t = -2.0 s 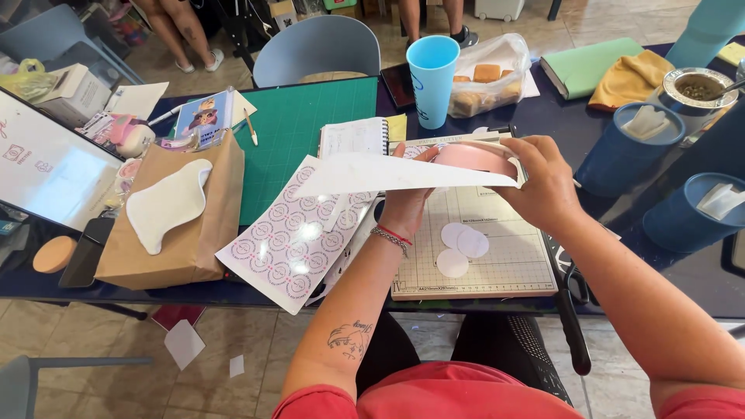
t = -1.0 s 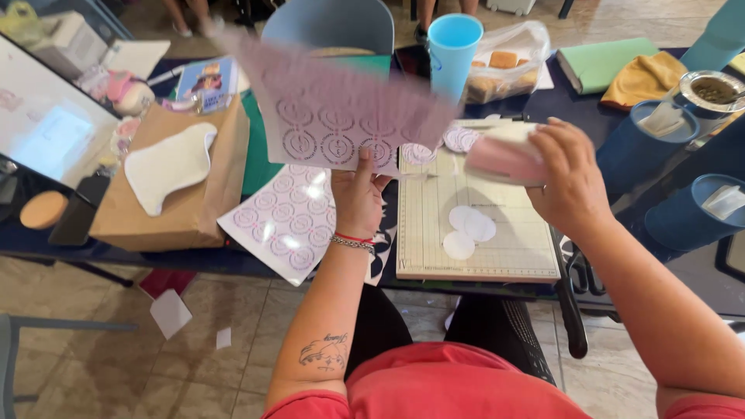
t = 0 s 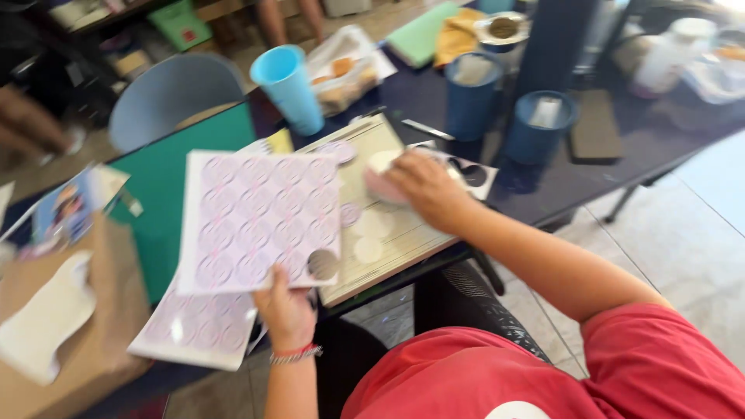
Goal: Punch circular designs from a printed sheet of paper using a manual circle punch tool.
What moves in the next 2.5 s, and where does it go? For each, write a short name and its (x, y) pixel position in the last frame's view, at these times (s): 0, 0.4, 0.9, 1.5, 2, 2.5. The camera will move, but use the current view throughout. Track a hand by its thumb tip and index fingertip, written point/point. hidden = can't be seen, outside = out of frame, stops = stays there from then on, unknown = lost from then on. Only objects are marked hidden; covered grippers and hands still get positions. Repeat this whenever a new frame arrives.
lilac printed sticker sheet: (262, 221) (238, 231) (214, 224) outside outside (141, 283)
pink and white circle punch: (390, 178) (399, 191) stops
left hand: (283, 265)/(261, 245) (264, 276)/(242, 255) (230, 290)/(224, 275) outside outside (162, 348)/(152, 326)
right hand: (412, 190)/(390, 173) (489, 217)/(488, 198) unknown

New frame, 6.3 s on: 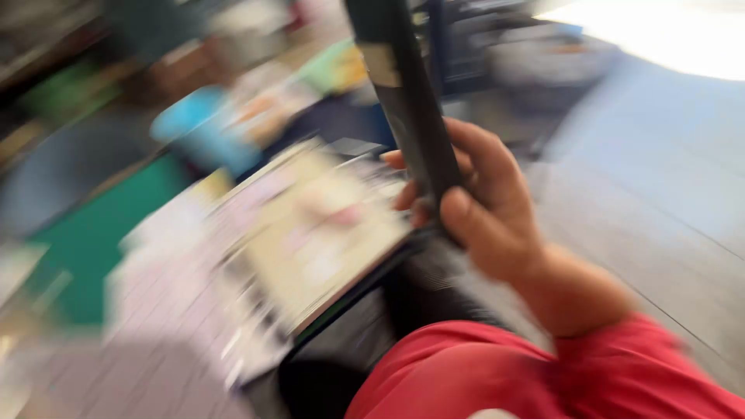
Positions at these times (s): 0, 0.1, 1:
black remote control: (404, 105) (301, 167) outside
right hand: (460, 206)/(449, 130) (356, 218)/(334, 162) outside/(110, 407)

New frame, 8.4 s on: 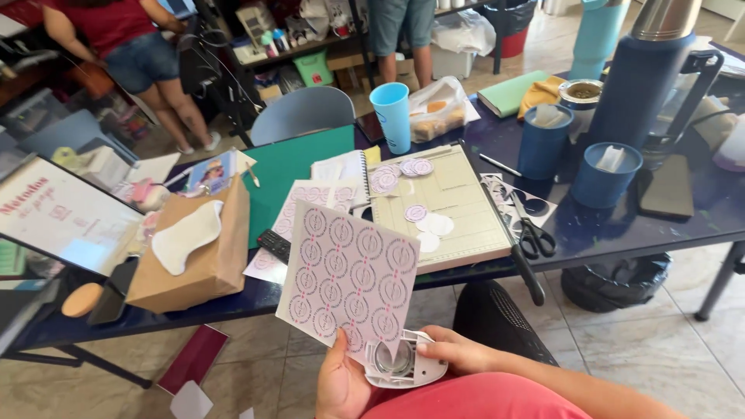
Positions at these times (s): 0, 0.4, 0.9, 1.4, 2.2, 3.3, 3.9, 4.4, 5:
lilac printed sticker sheet: (349, 279) (325, 255) (343, 268) (371, 273) stops
pink and white circle punch: (404, 360) (423, 340) (418, 350) (417, 342) (418, 345) stops
left hand: (339, 329)/(353, 306) (323, 316)/(327, 296) (323, 322)/(333, 310) (347, 321)/(360, 310) stops
right hand: (420, 351)/(399, 349) (429, 376)/(409, 348) (415, 387)/(402, 344) (413, 366)/(409, 338) (417, 372)/(416, 349) stops

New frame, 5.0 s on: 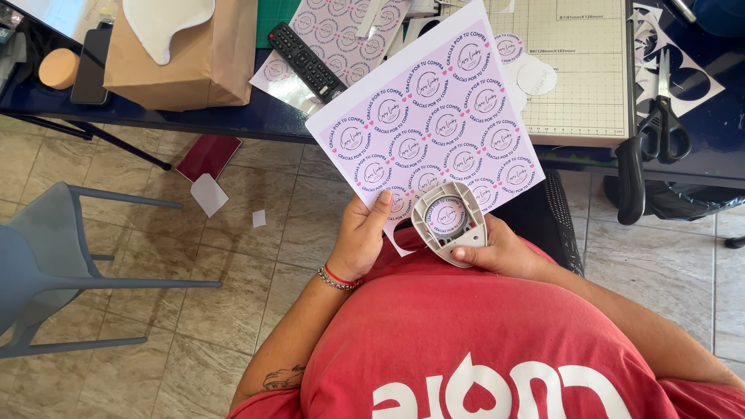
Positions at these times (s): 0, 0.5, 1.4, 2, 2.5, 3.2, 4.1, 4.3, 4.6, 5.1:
lilac printed sticker sheet: (427, 126) outside outside outside outside (350, 24) (519, 186) (567, 178) (563, 158) (460, 68)
pink and white circle punch: (448, 222) (505, 80) outside outside outside outside outside outside outside outside
left hand: (383, 185)/(400, 176) (425, 10)/outside outside outside outside (342, 93)/(325, 63) (465, 140)/(483, 129) (512, 132)/(536, 114) (489, 143)/(516, 94) (409, 104)/(418, 80)
right hand: (443, 253)/(447, 229) (478, 133)/(505, 105) outside outside outside outside (571, 37)/outside (576, 44)/outside (594, 31)/outside outside

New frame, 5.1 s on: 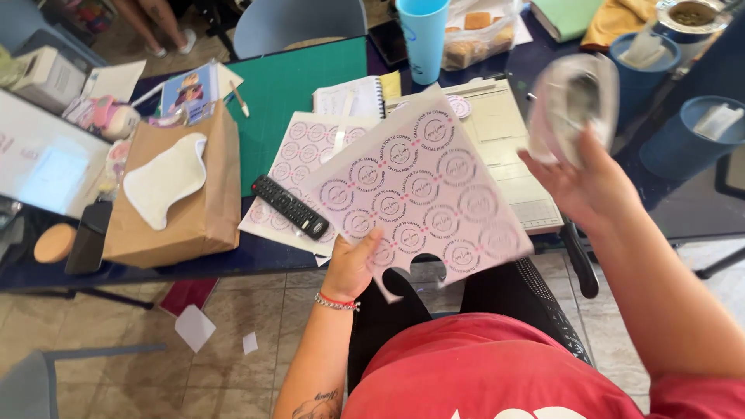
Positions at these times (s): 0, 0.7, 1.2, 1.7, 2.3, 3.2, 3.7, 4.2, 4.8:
lilac printed sticker sheet: (413, 196) (372, 230) (407, 245) (425, 255) stops
pink and white circle punch: (572, 111) (476, 327) (480, 331) (482, 325) stops
left hand: (379, 230)/(382, 209) (342, 270)/(348, 253) (370, 283)/(379, 270) (389, 292)/(400, 283) (388, 292)/(398, 283) stops
right hand: (578, 131)/(562, 119) (478, 359)/(464, 304) (478, 352)/(467, 306) (481, 345)/(473, 315) (478, 343)/(475, 318) stops

